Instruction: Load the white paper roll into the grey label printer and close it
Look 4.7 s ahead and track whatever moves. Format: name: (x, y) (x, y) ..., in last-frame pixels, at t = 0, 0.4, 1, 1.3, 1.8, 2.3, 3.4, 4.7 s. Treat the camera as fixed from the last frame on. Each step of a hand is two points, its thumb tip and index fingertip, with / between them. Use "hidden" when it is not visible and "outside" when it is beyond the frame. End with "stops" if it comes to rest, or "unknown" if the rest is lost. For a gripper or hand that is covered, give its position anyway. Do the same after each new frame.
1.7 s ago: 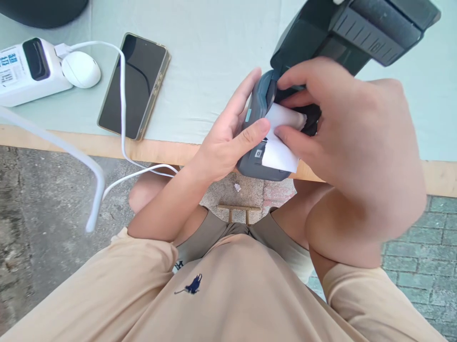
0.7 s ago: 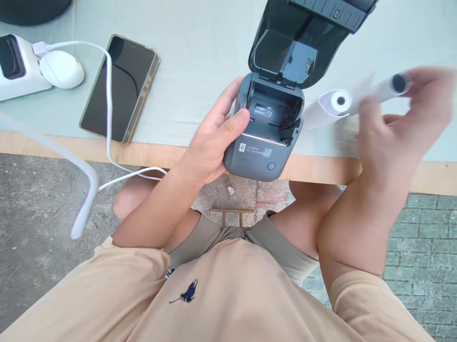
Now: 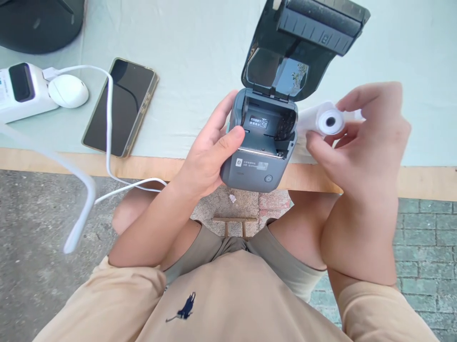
thick white paper roll with narrow core: (321, 120) (346, 105) (321, 123) (284, 140) (276, 134) (283, 126) (258, 143) (261, 147)
left hand: (241, 124)/(246, 92) (243, 125)/(245, 90) (245, 127)/(244, 90) (237, 117)/(250, 90) (238, 115)/(249, 91) (250, 141)/(246, 96) (253, 155)/(245, 97) (258, 171)/(240, 85)
right hand: (314, 138)/(334, 105) (316, 133)/(346, 103) (303, 144)/(332, 117) (275, 159)/(288, 129) (271, 152)/(277, 127) (286, 142)/(293, 118) (277, 162)/(280, 145) (287, 136)/(350, 44)

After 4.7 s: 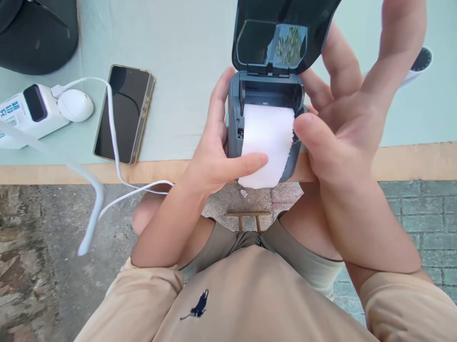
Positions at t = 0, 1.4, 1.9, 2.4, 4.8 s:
thick white paper roll with narrow core: (267, 138) (265, 173) (254, 169) (267, 138) hidden
left hand: (266, 166)/(238, 70) (229, 121)/(246, 76) (223, 109)/(236, 68) (236, 116)/(257, 78) (234, 120)/(239, 63)

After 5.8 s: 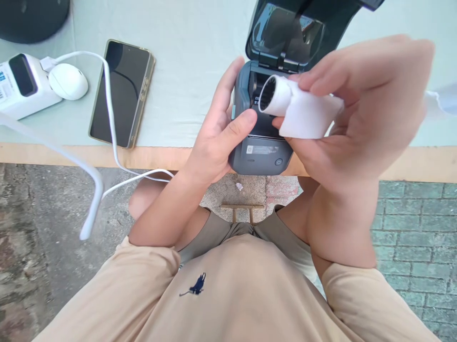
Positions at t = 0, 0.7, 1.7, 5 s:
thin white paper roll with wide black core: (298, 103) (274, 125) (274, 152) (335, 101)
left hand: (257, 106)/(246, 53) (250, 114)/(252, 62) (263, 159)/(240, 57) (253, 119)/(263, 69)
right hand: (289, 124)/(308, 100) (277, 145)/(276, 143) unknown

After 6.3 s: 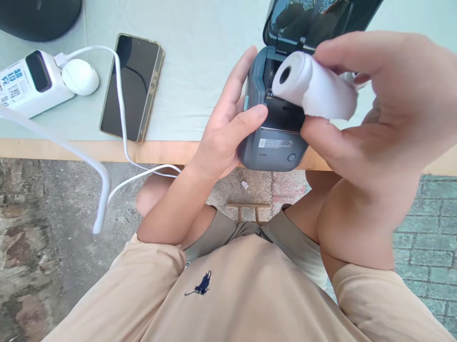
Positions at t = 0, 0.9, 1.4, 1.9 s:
grey label printer: (276, 112) (285, 109) (285, 106) (287, 105)
thick white paper roll with narrow core: (314, 86) (288, 116) (289, 125) (285, 136)
left hand: (263, 112)/(264, 41) (278, 134)/(263, 42) (283, 138)/(253, 44) (279, 136)/(260, 48)
right hand: (309, 122)/(308, 69) (307, 130)/(310, 113) (315, 126)/(335, 86) unknown

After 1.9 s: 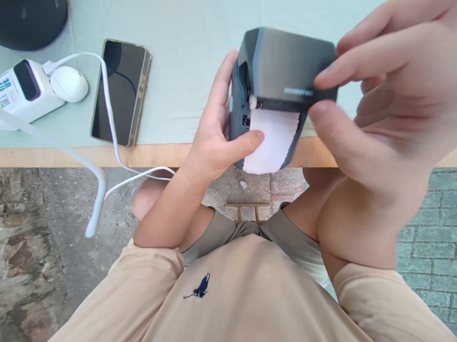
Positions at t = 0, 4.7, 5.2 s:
grey label printer: (273, 105) (263, 107) (265, 106)
thin white paper roll with wide black core: hidden (292, 80) (269, 116)
thick white paper roll with narrow core: (273, 136) (440, 28) (440, 28)
left hand: (265, 136)/(243, 48) (246, 101)/(249, 44) (258, 124)/(246, 45)

